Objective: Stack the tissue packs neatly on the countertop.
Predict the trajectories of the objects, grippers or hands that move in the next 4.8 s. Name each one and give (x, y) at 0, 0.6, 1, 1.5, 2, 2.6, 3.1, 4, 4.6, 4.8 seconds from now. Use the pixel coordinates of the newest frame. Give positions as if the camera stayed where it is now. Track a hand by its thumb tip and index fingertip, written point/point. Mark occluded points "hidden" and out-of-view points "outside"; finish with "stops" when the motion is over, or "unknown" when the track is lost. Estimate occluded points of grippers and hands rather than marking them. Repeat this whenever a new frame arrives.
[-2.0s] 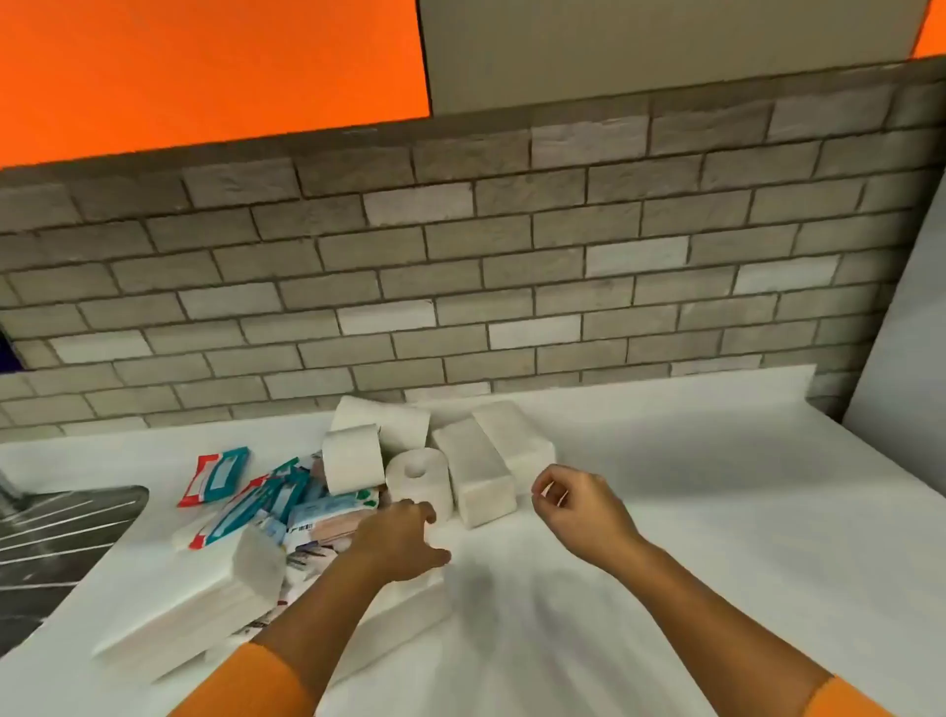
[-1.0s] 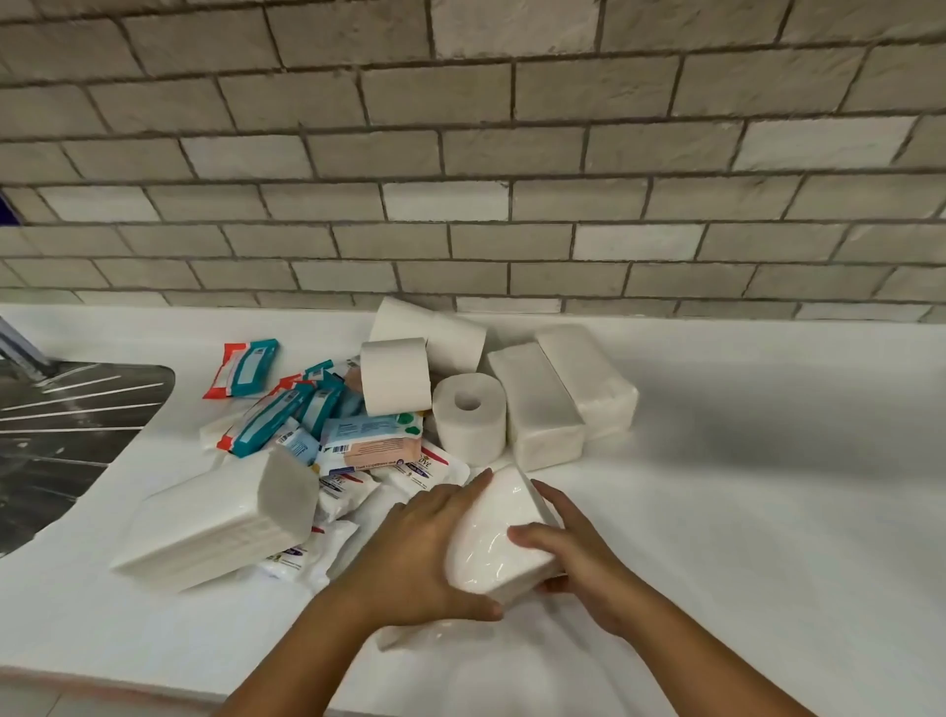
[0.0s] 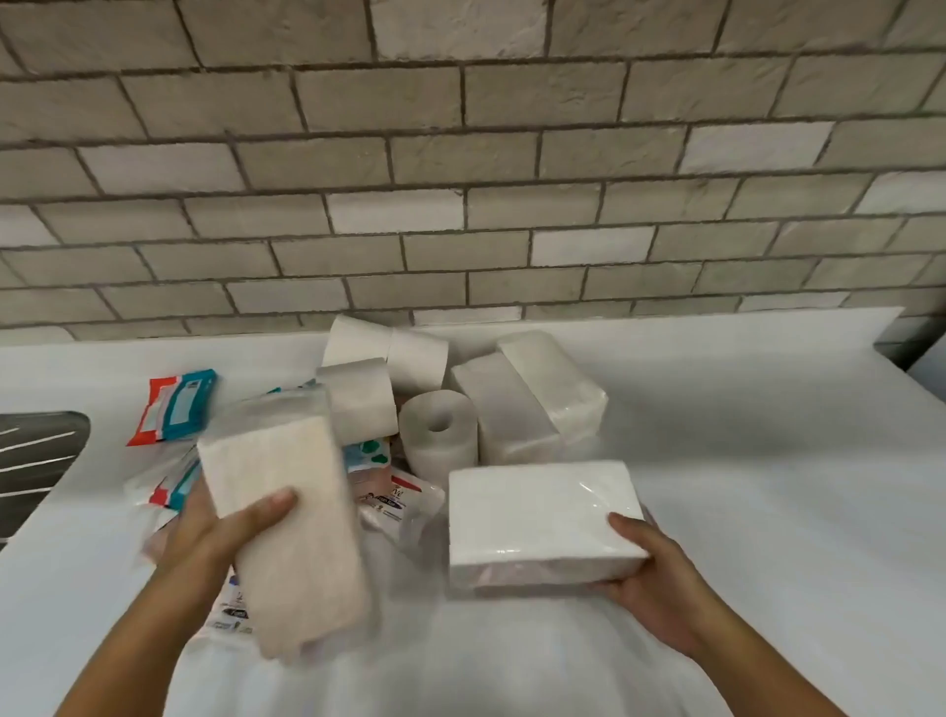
white wrapped tissue pack: (544, 522) (872, 424) (924, 378) (882, 361) (881, 344) stops
white wrapped tissue pack: (285, 525) (548, 447) (669, 408) (676, 427) (675, 435) (707, 455) (722, 459) outside (933, 385) (913, 384)
left hand: (287, 502)/(264, 449) (559, 394)/(569, 398) (711, 349)/(701, 365) (729, 365)/(720, 378) (731, 373)/(714, 381) (773, 387)/(739, 390) (798, 405)/(731, 395) (646, 362)/(670, 367) (610, 375)/(641, 380) (620, 404)/(647, 411)
right hand: (606, 522)/(593, 493) (920, 447)/(890, 458) (932, 369)/(891, 381) (872, 365)/(910, 356) (885, 343)/(928, 340) (856, 412)/(869, 395) (820, 505)/(817, 403) outside outside (926, 440)/(924, 430)

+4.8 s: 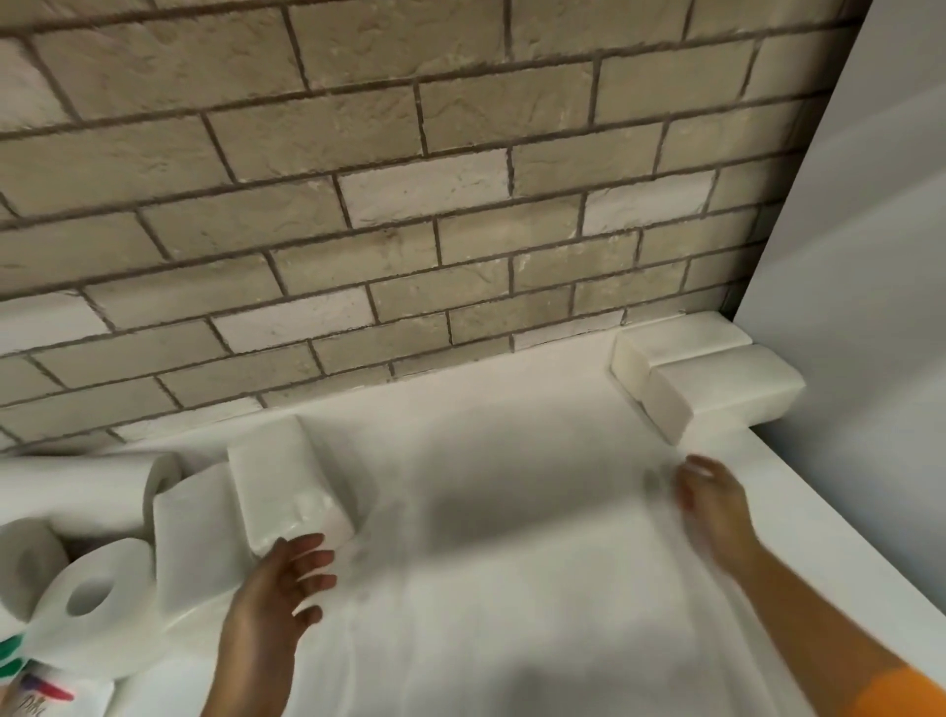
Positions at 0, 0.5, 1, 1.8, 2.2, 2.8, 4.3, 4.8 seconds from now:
white wrapped tissue pack: (288, 483) (288, 483) (288, 483) (286, 512) (285, 642) (308, 665) (716, 298) (712, 306)
white wrapped tissue pack: (200, 547) (200, 547) (200, 547) (185, 561) (177, 675) outside (408, 537) (440, 533)
left hand: (285, 543)/(324, 542) (343, 655)/(349, 647) (196, 705)/(204, 699) (244, 620)/(242, 574) (203, 694)/(135, 622) (173, 710)/(203, 692) (394, 527)/(421, 519) (424, 523)/(440, 522)
right hand: (685, 479)/(682, 469) (455, 628)/(448, 603) (300, 670)/(277, 675) (277, 562)/(279, 520) (277, 683)/(287, 631) (311, 642)/(306, 654) (731, 280)/(706, 308) (710, 286)/(706, 321)

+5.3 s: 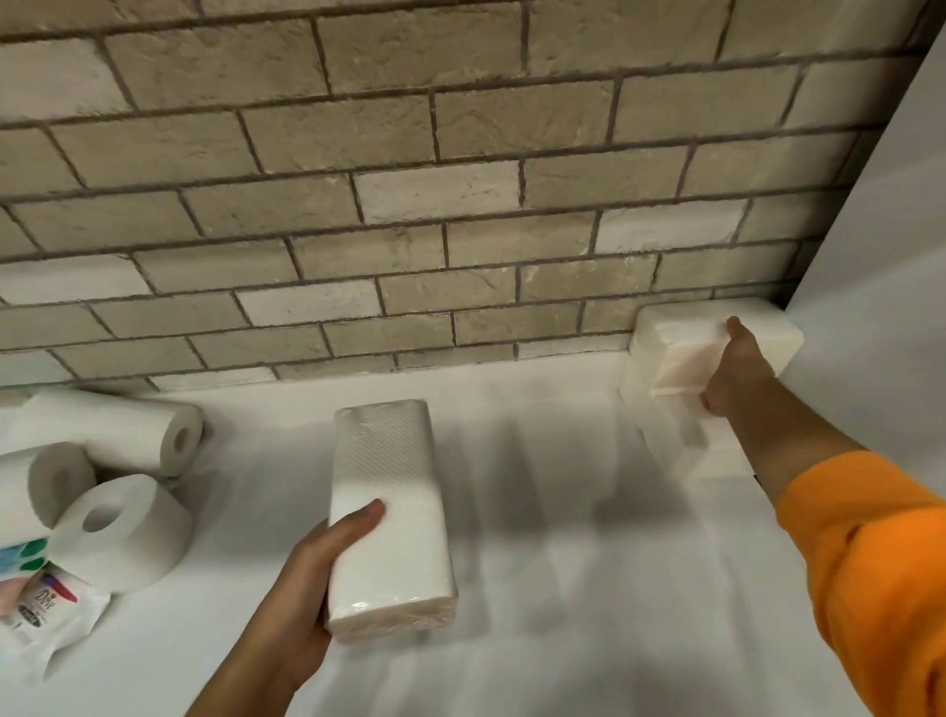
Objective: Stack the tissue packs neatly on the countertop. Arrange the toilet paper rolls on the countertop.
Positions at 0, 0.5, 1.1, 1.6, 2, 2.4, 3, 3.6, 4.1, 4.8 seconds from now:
white wrapped tissue pack: (389, 517) (449, 514) (513, 508) (743, 385) (757, 387) (755, 389) stops
white toilet paper roll: (121, 532) (121, 532) (121, 532) (121, 532) (121, 532) (121, 532) (121, 532) (121, 532) (97, 531) (119, 534)
white toilet paper roll: (41, 492) (41, 492) (41, 492) (41, 492) (41, 492) (41, 492) (41, 492) (41, 492) (41, 492) (70, 494)
left hand: (381, 513)/(403, 514) (442, 522)/(455, 512) (493, 514)/(501, 499) (392, 507)/(416, 500) (364, 519)/(391, 513) (357, 525)/(385, 521) (301, 568)/(327, 560) (108, 622)/(140, 613) outside outside
right hand: (737, 310)/(739, 356) (519, 512)/(509, 512) (545, 513)/(546, 471) (759, 388)/(770, 402) (768, 370)/(791, 415) (766, 369)/(787, 408) (477, 565)/(479, 548) (237, 598)/(220, 592) (23, 545)/(48, 515) (87, 559)/(89, 501)

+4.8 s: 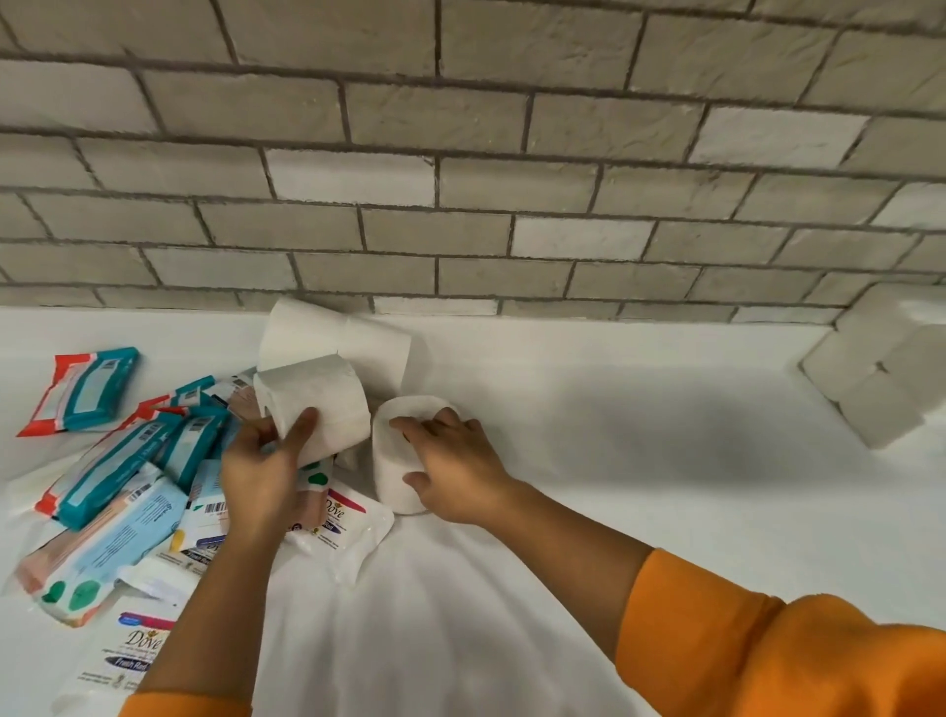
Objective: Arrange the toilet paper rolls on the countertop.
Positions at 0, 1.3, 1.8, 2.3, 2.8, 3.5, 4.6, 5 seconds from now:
white toilet paper roll: (414, 451) (736, 451) (808, 366) (806, 368) stops
white toilet paper roll: (313, 408) (591, 458) (694, 465) (721, 478) (719, 474) (747, 466) (652, 504) (730, 478)
left hand: (314, 407)/(297, 414) (519, 434)/(512, 457) (616, 443)/(601, 466) (658, 455)/(637, 474) (677, 453)/(649, 469) (743, 447)/(734, 455) (636, 442)/(625, 460) (746, 388)/(744, 427)
right hand: (411, 471)/(400, 414) (757, 430)/(766, 417) (818, 353)/(820, 342) (809, 365)/(810, 354) (786, 358)/(802, 331) (739, 522)/(746, 409) (683, 541)/(667, 471) (745, 494)/(733, 408)

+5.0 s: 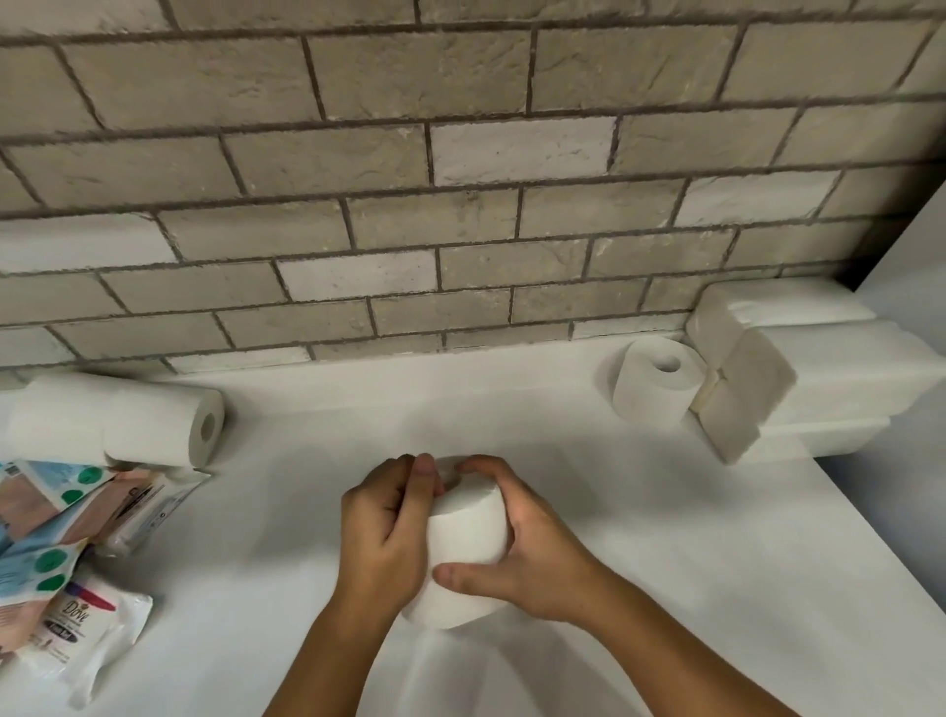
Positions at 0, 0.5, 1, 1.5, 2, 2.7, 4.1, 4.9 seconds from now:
white toilet paper roll: (461, 547) (514, 458) (673, 325) (673, 332) (686, 332) stops
white toilet paper roll: (167, 426) (167, 426) (167, 426) (167, 426) (167, 426) (167, 426) (194, 505) (496, 446)
white toilet paper roll: (62, 417) (62, 417) (62, 417) (62, 417) (62, 417) (62, 417) (61, 482) (157, 572)
left hand: (421, 454)/(437, 496) (480, 450)/(478, 434) (459, 491)/(466, 498) (445, 500)/(453, 513) (319, 522)/(328, 521) (30, 516)/(37, 514) (28, 491)/(29, 481) (81, 584)/(124, 559)
right hand: (443, 576)/(457, 466) (509, 518)/(530, 454) (646, 347)/(686, 311) (654, 360)/(697, 323) (514, 447)/(521, 430) (161, 508)/(184, 490) (191, 487)/(230, 456) (490, 444)/(511, 420)

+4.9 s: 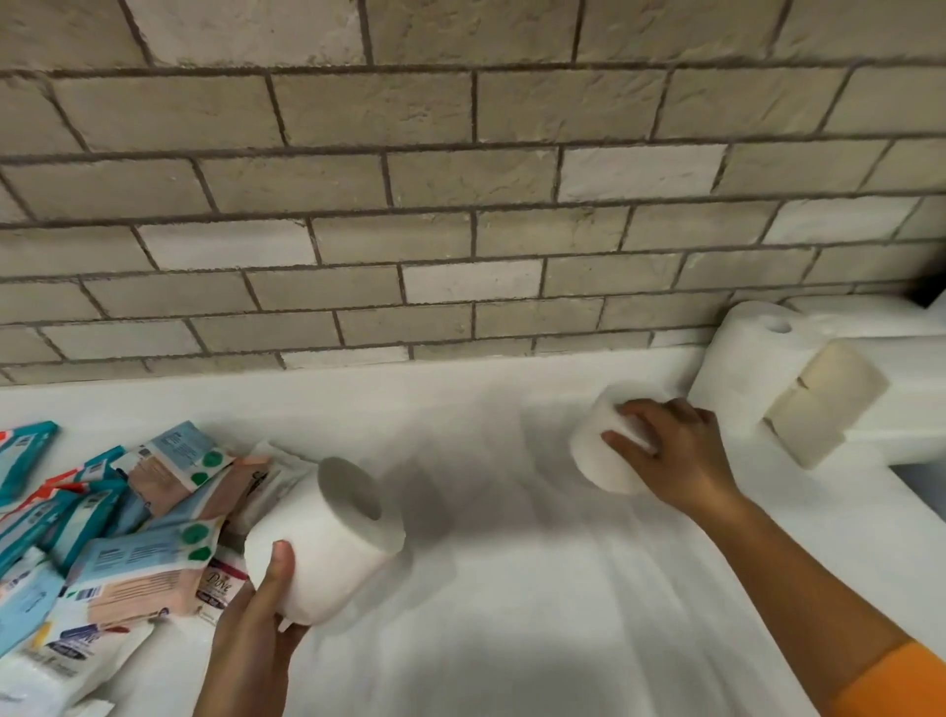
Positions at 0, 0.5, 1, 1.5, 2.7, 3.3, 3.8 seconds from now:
white toilet paper roll: (618, 438) (677, 383) (676, 386) (690, 398) stops
white toilet paper roll: (325, 540) (412, 545) (489, 536) (580, 514) (697, 343) (690, 346) (698, 345)
left hand: (281, 543)/(293, 527) (374, 539)/(361, 534) (463, 560)/(431, 543) (551, 520)/(525, 514) (498, 514)/(513, 511) (465, 546)/(481, 544) (436, 581)/(455, 576)
right hand: (615, 435)/(625, 415) (655, 396)/(663, 382) (650, 403)/(658, 389) (591, 562)/(582, 504) (695, 352)/(673, 324) (688, 359)/(668, 328) (702, 362)/(681, 331)

